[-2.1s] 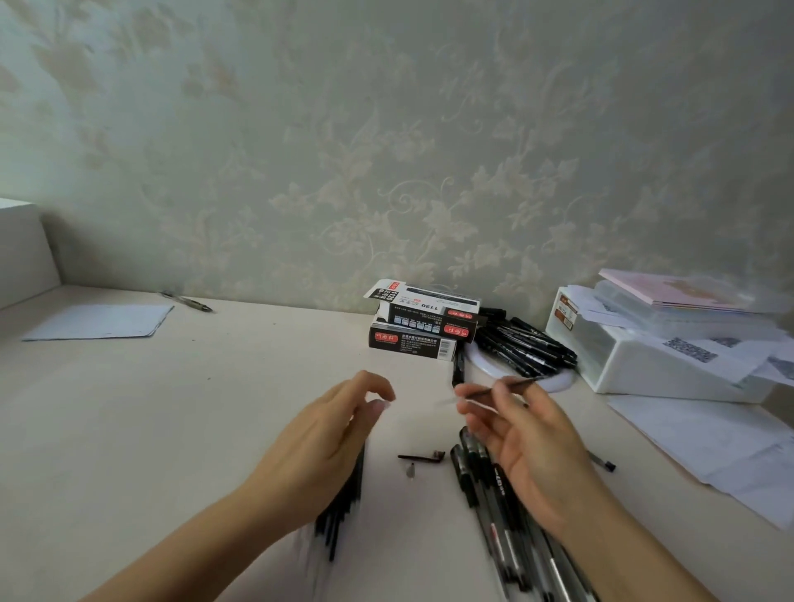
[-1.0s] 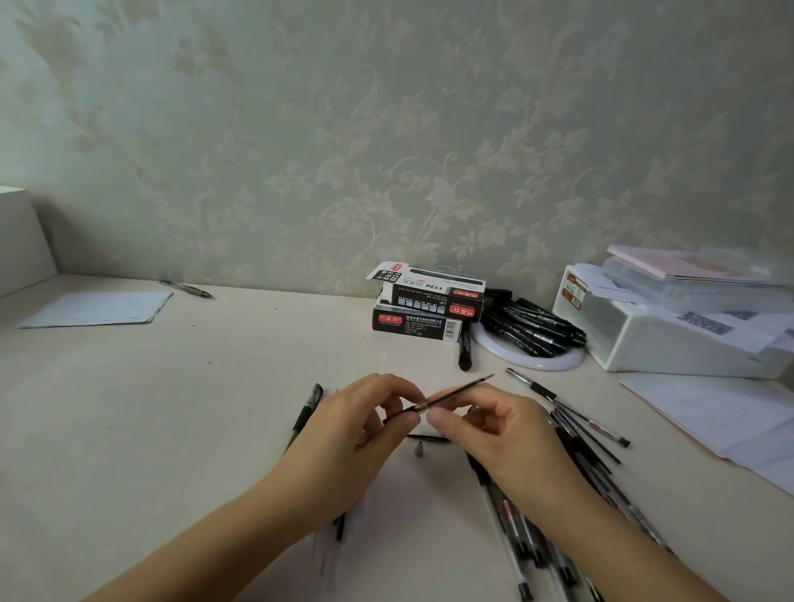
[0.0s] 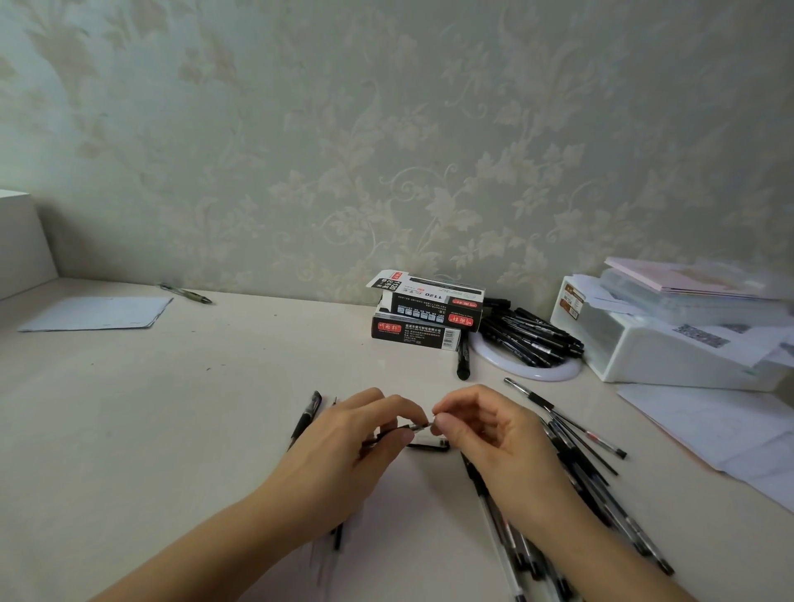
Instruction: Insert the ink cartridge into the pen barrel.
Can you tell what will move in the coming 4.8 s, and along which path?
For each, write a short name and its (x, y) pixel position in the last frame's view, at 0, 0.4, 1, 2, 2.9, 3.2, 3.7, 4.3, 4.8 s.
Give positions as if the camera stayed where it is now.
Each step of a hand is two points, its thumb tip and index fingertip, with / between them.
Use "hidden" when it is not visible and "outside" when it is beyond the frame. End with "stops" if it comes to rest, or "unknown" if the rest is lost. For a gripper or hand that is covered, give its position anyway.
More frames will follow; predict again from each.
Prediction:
clear pen barrel with black grip: (377, 437) (384, 435) (393, 437) (398, 434) (390, 428) (367, 421) (383, 431) (387, 437) (386, 430)
silver cone pen tip: (433, 423) (425, 427) (424, 434) (428, 434) (422, 427) (398, 422) (414, 435) hidden hidden
clear pen cap with black clip: (429, 446) (429, 446) (429, 446) (429, 446) (429, 446) (427, 450) (433, 435) (436, 442) (438, 430)
left hand: (415, 431)/(434, 427) (415, 435)/(428, 427) (422, 444)/(423, 439) (424, 441)/(422, 439) (409, 436)/(407, 431) (386, 416)/(390, 417) (405, 434)/(411, 431) (412, 435)/(420, 439) (416, 425)/(427, 424)
right hand: (434, 421)/(433, 414) (429, 436)/(427, 422) (425, 431)/(428, 443) (434, 415)/(436, 460) (436, 415)/(423, 431) (419, 447)/(414, 435) (422, 442)/(422, 434) (424, 454)/(420, 435) (425, 443)/(421, 424)

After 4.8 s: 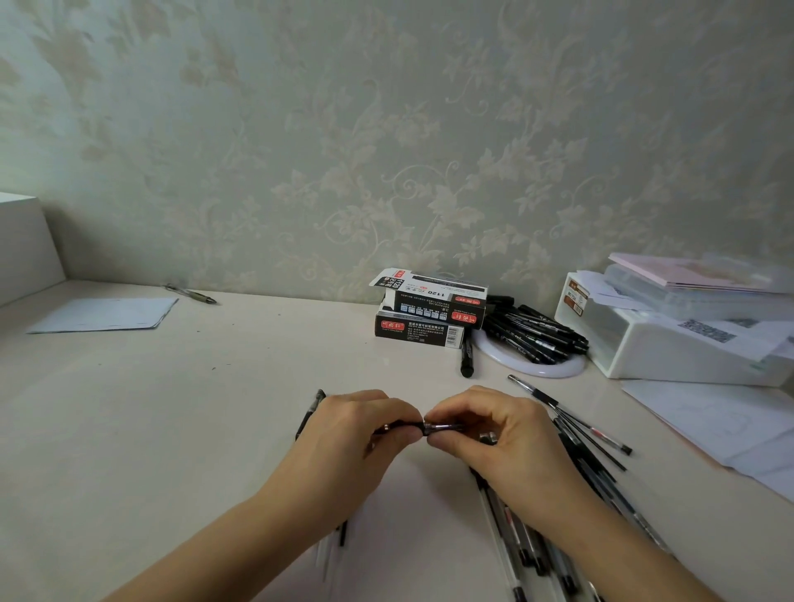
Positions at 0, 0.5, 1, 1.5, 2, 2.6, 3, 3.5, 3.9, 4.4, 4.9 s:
clear pen barrel with black grip: (390, 427) (294, 400) (286, 417) (277, 435) (267, 456) stops
clear pen cap with black clip: (442, 427) (304, 389) (304, 395) stops
clear pen barrel with black grip: (498, 530) (498, 530) (498, 523) (507, 474) (421, 415) (415, 431) (394, 412) (403, 429) (413, 439) (414, 434) (408, 433)
clear pen cap with black clip: hidden hidden (463, 439) (471, 381) (456, 401) (440, 416) (453, 404) (445, 442) hidden hidden hidden
silver cone pen tip: hidden hidden hidden hidden hidden hidden (414, 392) (429, 416) (437, 424) stops
left hand: (420, 422)/(430, 422) (294, 384)/(288, 392) (295, 389)/(288, 400) (388, 388)/(392, 391) (416, 417)/(421, 414) (442, 434)/(406, 434) (416, 407)/(388, 412) (414, 415)/(409, 412) (426, 419)/(425, 415) (430, 430)/(429, 422) (426, 431)/(429, 426)
right hand: (428, 441)/(424, 421) (454, 428)/(480, 445) (446, 437)/(477, 453) (464, 374)/(466, 410) (448, 412)/(445, 405) (434, 414)/(425, 421) (449, 412)/(456, 409) (434, 446)/(439, 432) (434, 416)/(435, 433) (438, 410)/(437, 434) (437, 417)/(437, 422)

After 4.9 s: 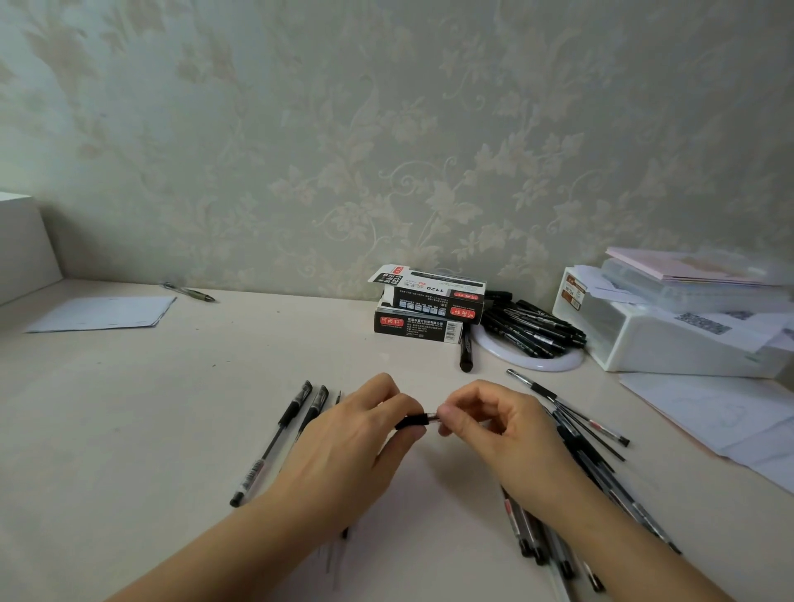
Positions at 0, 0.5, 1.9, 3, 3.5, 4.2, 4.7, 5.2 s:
clear pen barrel with black grip: (411, 421) (413, 417) (407, 409) (359, 403) (362, 411) (383, 401) (398, 407) (400, 410)
silver cone pen tip: (434, 417) (436, 414) (442, 448) stops
black ink cartridge: hidden hidden hidden hidden hidden (395, 383) (482, 382) (479, 380)
left hand: (426, 424)/(429, 419) (421, 416)/(429, 409) (415, 414)/(423, 402) (366, 397)/(366, 399) (389, 434)/(346, 433) (381, 398)/(369, 411) (421, 409)/(420, 410) (423, 409)/(427, 410)
right hand: (437, 410)/(437, 415) (438, 414)/(439, 411) (549, 352)/(533, 359) (544, 396)/(551, 402) (496, 385)/(495, 395) (465, 391)/(462, 402) (509, 355)/(490, 369) (513, 354)/(491, 364)

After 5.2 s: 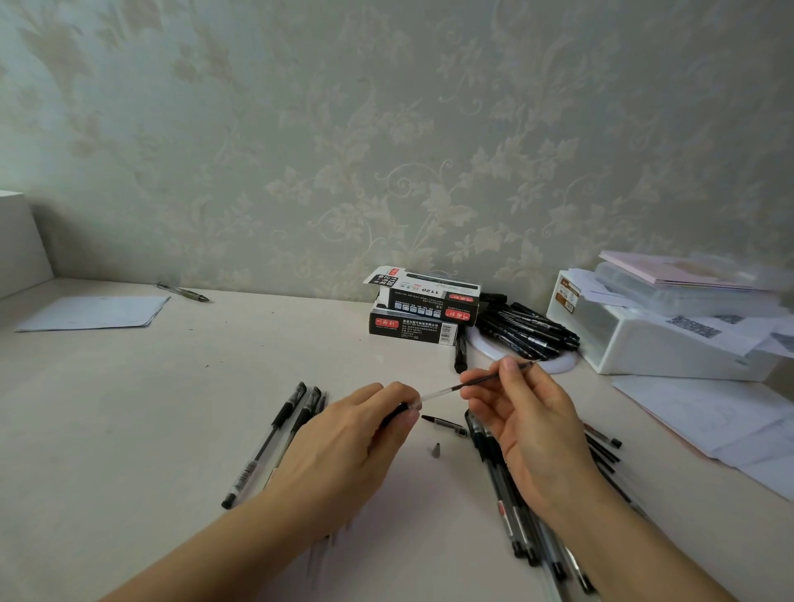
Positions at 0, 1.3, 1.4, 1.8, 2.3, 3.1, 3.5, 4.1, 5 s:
clear pen barrel with black grip: (395, 412) (395, 417) (399, 419) (397, 420) (406, 424) (405, 419) (403, 416) (382, 413) (392, 421)
clear pen cap with black clip: (444, 425) (444, 425) (444, 425) hidden hidden hidden hidden (440, 408) (428, 423)
silver cone pen tip: (435, 451) (450, 396) (440, 401) (430, 408) (428, 421) (428, 417) (424, 414) (408, 412) hidden
black ink cartridge: (474, 382) (418, 409) (424, 411) hidden hidden hidden hidden hidden hidden
left hand: (417, 411)/(421, 412) (412, 417)/(416, 409) (415, 418)/(421, 411) (415, 421)/(421, 415) (418, 424)/(428, 419) (419, 420)/(426, 416) (414, 420)/(423, 414) (392, 407)/(404, 402) (408, 419)/(401, 422)
right hand: (507, 357)/(485, 366) (450, 395)/(449, 392) (439, 401)/(438, 399) (435, 407)/(430, 402) (430, 412)/(430, 436) (429, 416)/(429, 433) (428, 411)/(426, 435) (444, 410)/(437, 407) (431, 423)/(420, 420)

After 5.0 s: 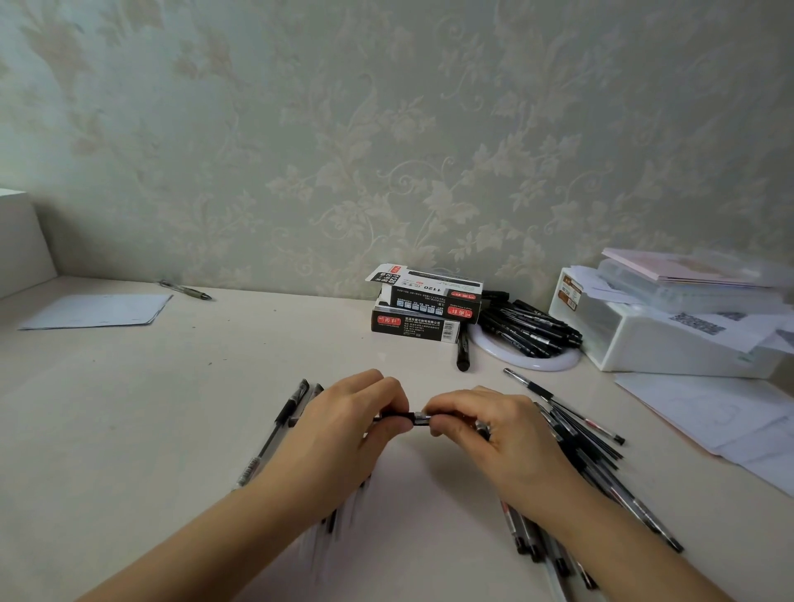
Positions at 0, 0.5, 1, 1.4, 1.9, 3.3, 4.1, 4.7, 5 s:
clear pen barrel with black grip: (395, 417) (308, 371) (283, 395) (273, 411) (259, 436) stops
clear pen cap with black clip: (431, 420) (325, 354) (293, 383) stops
clear pen barrel with black grip: (507, 514) (507, 514) (507, 514) (499, 498) (423, 400) (378, 395) (404, 414) stops
clear pen cap with black clip: hidden (476, 419) (476, 419) (453, 419) (460, 386) (439, 383) (431, 433) stops
silver cone pen tip: hidden hidden hidden hidden hidden (408, 390) (427, 414) stops
left hand: (411, 416)/(404, 419) (315, 358)/(307, 366) (275, 373)/(269, 390) (344, 375)/(338, 388) (427, 408)/(418, 413) (429, 409)/(380, 406) (420, 411)/(412, 409) stops
right hand: (433, 420)/(422, 417) (469, 397)/(475, 402) (455, 420)/(485, 427) (450, 423)/(472, 438) (441, 394)/(436, 399) (441, 383)/(436, 381) (429, 409)/(428, 422) (432, 416)/(431, 409) (432, 410)/(432, 418)

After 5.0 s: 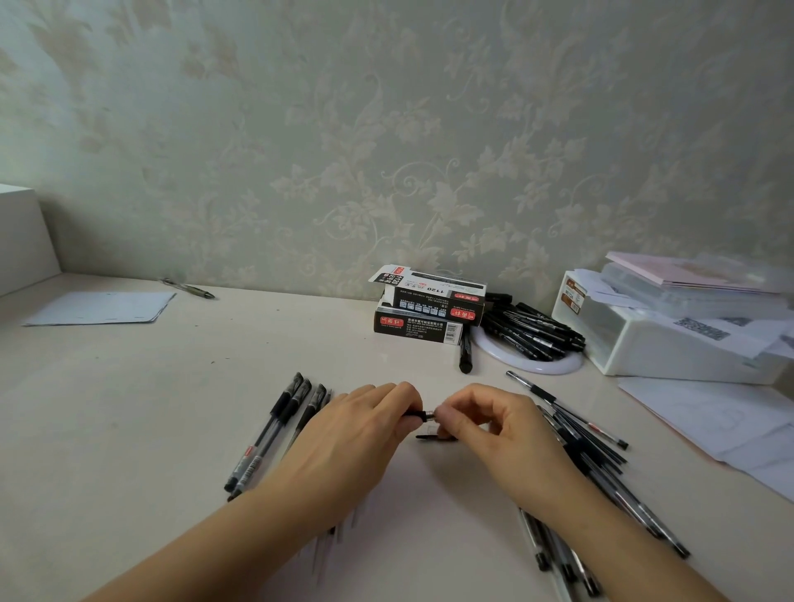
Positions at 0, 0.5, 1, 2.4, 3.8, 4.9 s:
clear pen barrel with black grip: (414, 415) (409, 410) (396, 403) (391, 396) (398, 392) (398, 404)
silver cone pen tip: (432, 416) (445, 404) (437, 443) stops
black ink cartridge: hidden hidden hidden hidden (421, 392) (473, 380)
left hand: (423, 411)/(418, 408) (417, 406)/(411, 411) (403, 399)/(400, 402) (401, 394)/(394, 397) (412, 403)/(402, 409) (417, 406)/(418, 407)
right hand: (435, 411)/(435, 420) (446, 402)/(444, 403) (436, 432)/(429, 435) (554, 390)/(546, 396) (441, 399)/(437, 399) (504, 364)/(484, 372)

